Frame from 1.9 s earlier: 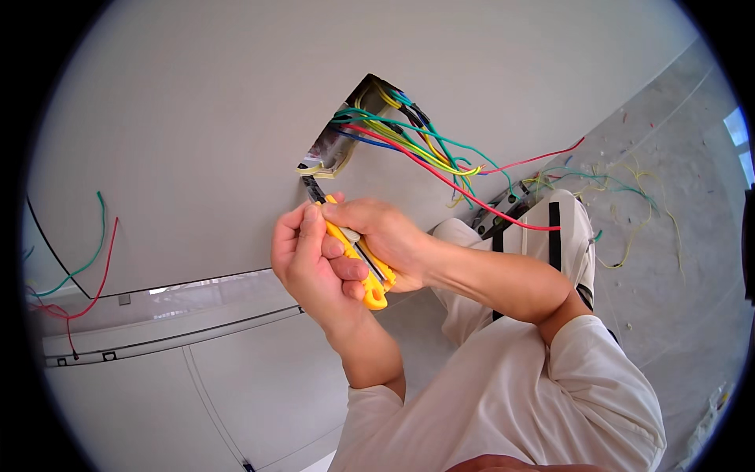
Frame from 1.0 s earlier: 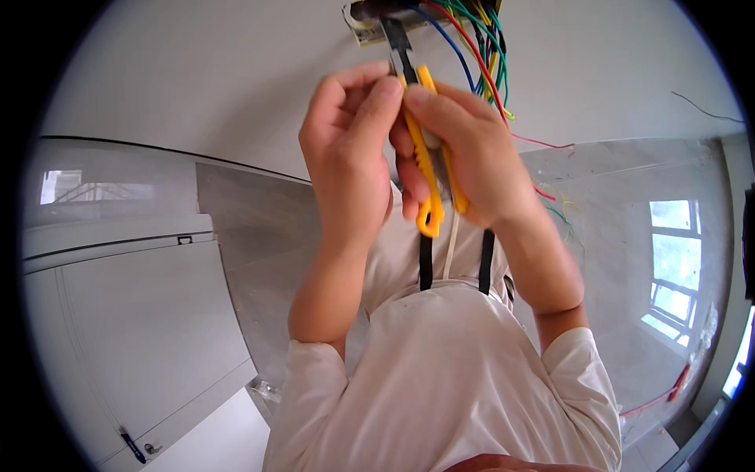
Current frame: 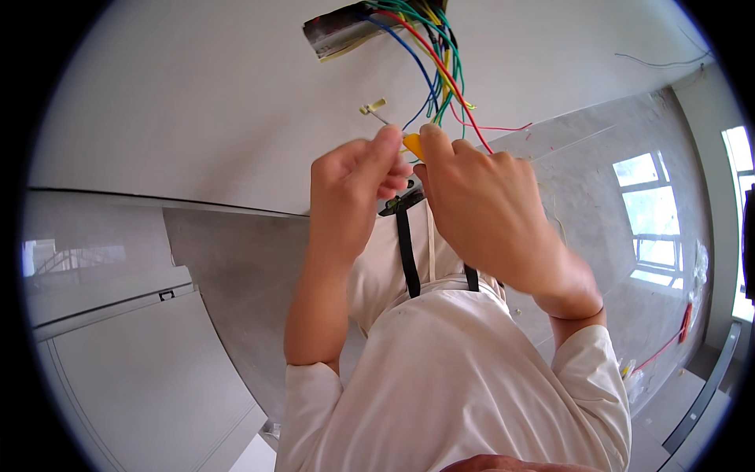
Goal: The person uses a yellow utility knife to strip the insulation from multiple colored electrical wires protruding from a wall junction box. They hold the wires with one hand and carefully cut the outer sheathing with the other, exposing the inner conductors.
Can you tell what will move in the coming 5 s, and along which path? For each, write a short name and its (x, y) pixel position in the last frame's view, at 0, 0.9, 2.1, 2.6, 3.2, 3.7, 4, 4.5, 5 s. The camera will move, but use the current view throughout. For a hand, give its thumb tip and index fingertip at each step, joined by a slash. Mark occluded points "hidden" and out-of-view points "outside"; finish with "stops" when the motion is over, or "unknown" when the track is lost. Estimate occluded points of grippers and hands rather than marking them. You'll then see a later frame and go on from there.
yellow utility knife: (416, 146) (386, 198) (331, 119) (328, 116) (369, 119) (371, 137) (368, 137) (370, 132) (355, 123)
small pale yellow strip: (373, 106) (349, 144) hidden hidden hidden hidden hidden hidden hidden
left hand: (390, 127)/(398, 149) (331, 146)/(337, 142) (314, 86)/(318, 107) (316, 80)/(315, 113) (313, 79)/(322, 102) (326, 107)/(327, 103) (338, 101)/(345, 98) (333, 99)/(328, 83) (356, 90)/(322, 57)
right hand: (434, 168)/(445, 156) (394, 232)/(394, 169) (328, 140)/(328, 98) (326, 129)/(329, 112) (353, 88)/(333, 101) (366, 94)/(352, 115) (351, 97)/(341, 117) (364, 79)/(339, 101) (338, 63)/(322, 83)

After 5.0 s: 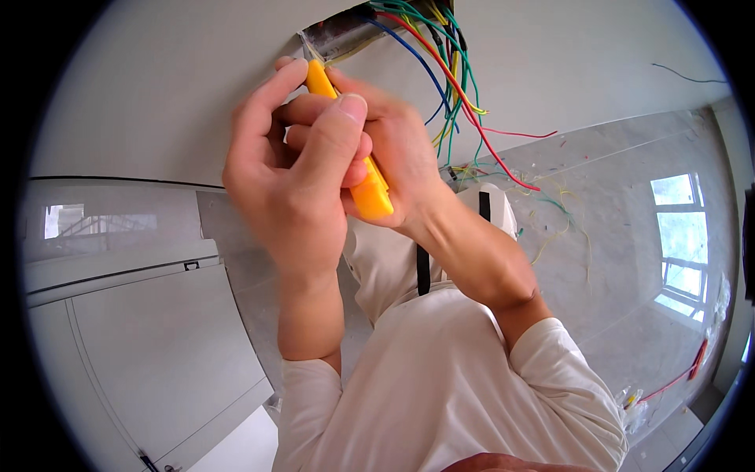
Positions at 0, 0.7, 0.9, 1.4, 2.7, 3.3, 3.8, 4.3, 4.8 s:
yellow utility knife: (346, 133) (458, 145) (478, 141) (444, 142) (332, 123) (398, 104) (367, 108) (338, 123) (371, 107)
left hand: (338, 106)/(313, 71) (289, 75)/(320, 27) (299, 66)/(333, 14) (310, 70)/(346, 32) (309, 96)/(331, 70) (412, 98)/(386, 43) (366, 111)/(361, 50) (342, 127)/(338, 69) (376, 107)/(355, 49)
right hand: (335, 72)/(313, 96) (468, 117)/(434, 114) (491, 119)/(460, 111) (445, 111)/(421, 124) (323, 91)/(316, 100) (399, 64)/(371, 68) (355, 71)/(345, 82) (326, 87)/(319, 102) (370, 73)/(344, 76)

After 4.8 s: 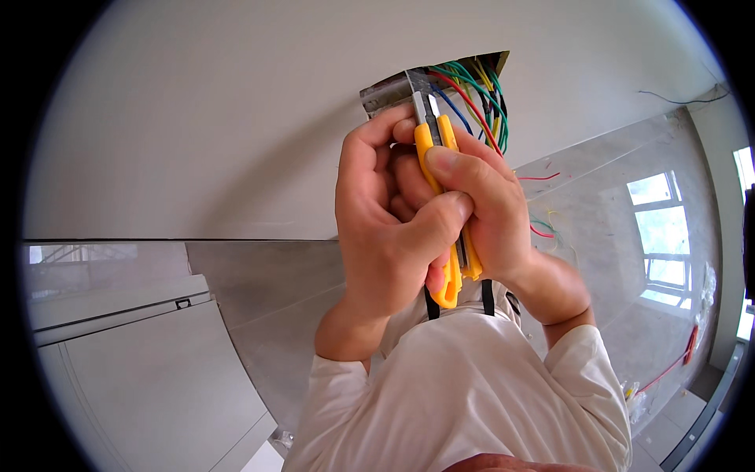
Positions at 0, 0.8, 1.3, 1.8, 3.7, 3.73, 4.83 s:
yellow utility knife: (442, 189) (419, 187) (413, 189) (405, 190) (415, 221) (405, 222) (451, 293)
left hand: (449, 190)/(414, 116) (416, 198)/(393, 124) (400, 220)/(391, 127) (411, 201)/(390, 128) (427, 217)/(376, 157) (420, 212)/(368, 155) (314, 91)/(314, 65)
right hand: (444, 154)/(415, 153) (404, 160)/(385, 163) (393, 169)/(380, 177) (398, 178)/(402, 207) (404, 180)/(391, 204) (395, 180)/(387, 209) (454, 303)/(435, 291)

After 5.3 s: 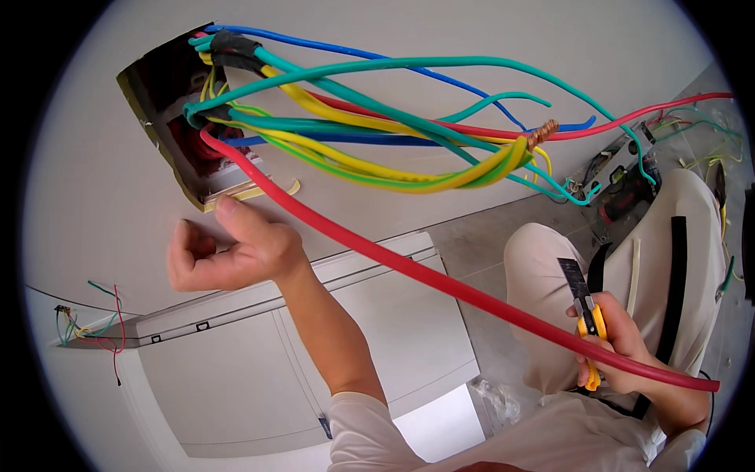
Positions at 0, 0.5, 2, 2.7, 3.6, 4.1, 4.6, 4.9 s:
yellow utility knife: (589, 321) (513, 350) (131, 247) hidden (152, 360) (158, 342) (171, 334) (173, 327)
left hand: (222, 196)/(189, 225) (219, 180)/(194, 212) (177, 225)/(152, 254) unknown
right hand: (582, 342)/(573, 320) (500, 394)/(491, 341) (171, 319)/(142, 225) unknown

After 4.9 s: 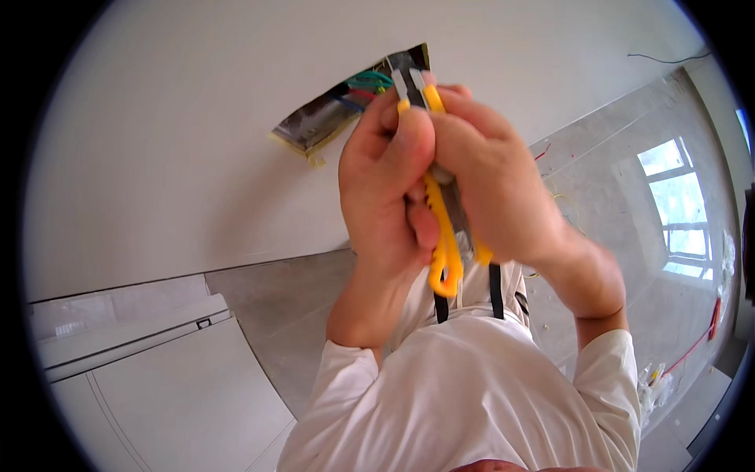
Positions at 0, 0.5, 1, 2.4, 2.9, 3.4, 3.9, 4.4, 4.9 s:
yellow utility knife: (435, 172) (446, 165) (437, 170) (354, 225) (422, 186) (383, 201) (402, 197) (370, 211) (377, 205)
left hand: (403, 112)/(434, 91) (399, 114)/(435, 93) (381, 123)/(430, 97) (297, 178)/(339, 131) (394, 129)/(422, 110) (325, 153)/(365, 116) (376, 143)/(402, 117) (329, 152)/(374, 119) (338, 152)/(371, 120)
right hand: (425, 120)/(416, 165) (419, 125)/(410, 155) (408, 128)/(403, 160) (325, 185)/(325, 212) (408, 138)/(395, 170) (344, 171)/(339, 199) (394, 154)/(376, 182) (355, 159)/(344, 191) (359, 158)/(345, 181)

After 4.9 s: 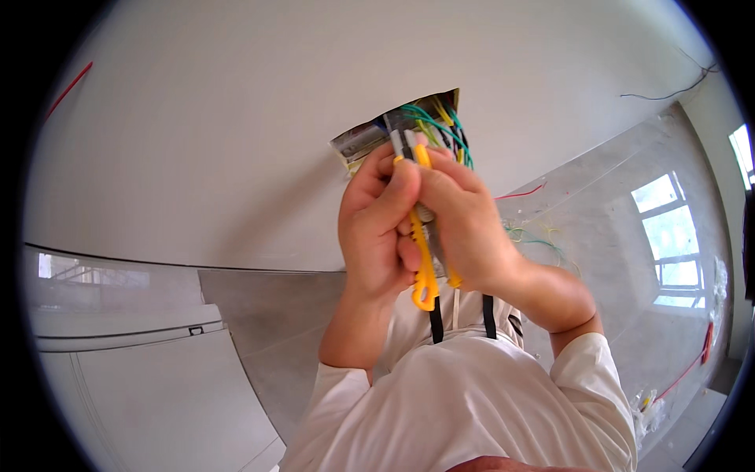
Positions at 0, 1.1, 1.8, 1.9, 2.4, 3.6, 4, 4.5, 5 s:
yellow utility knife: (420, 212) (450, 225) (537, 243) (527, 247) (486, 223) (476, 188) (487, 180) (495, 173) (497, 172)
left hand: (397, 165)/(420, 144) (377, 188)/(423, 167) (404, 143)/(401, 92) (399, 142)/(399, 93) (389, 189)/(377, 145) (402, 135)/(422, 131) (415, 127)/(430, 129) (411, 119)/(436, 138) (429, 116)/(446, 126)
right hand: (410, 172)/(396, 190) (444, 188)/(410, 205) (542, 238)/(505, 222) (536, 232)/(500, 221) (485, 177)/(442, 208) (476, 133)/(471, 182) (489, 123)/(477, 174) (500, 115)/(488, 166) (497, 116)/(485, 163)

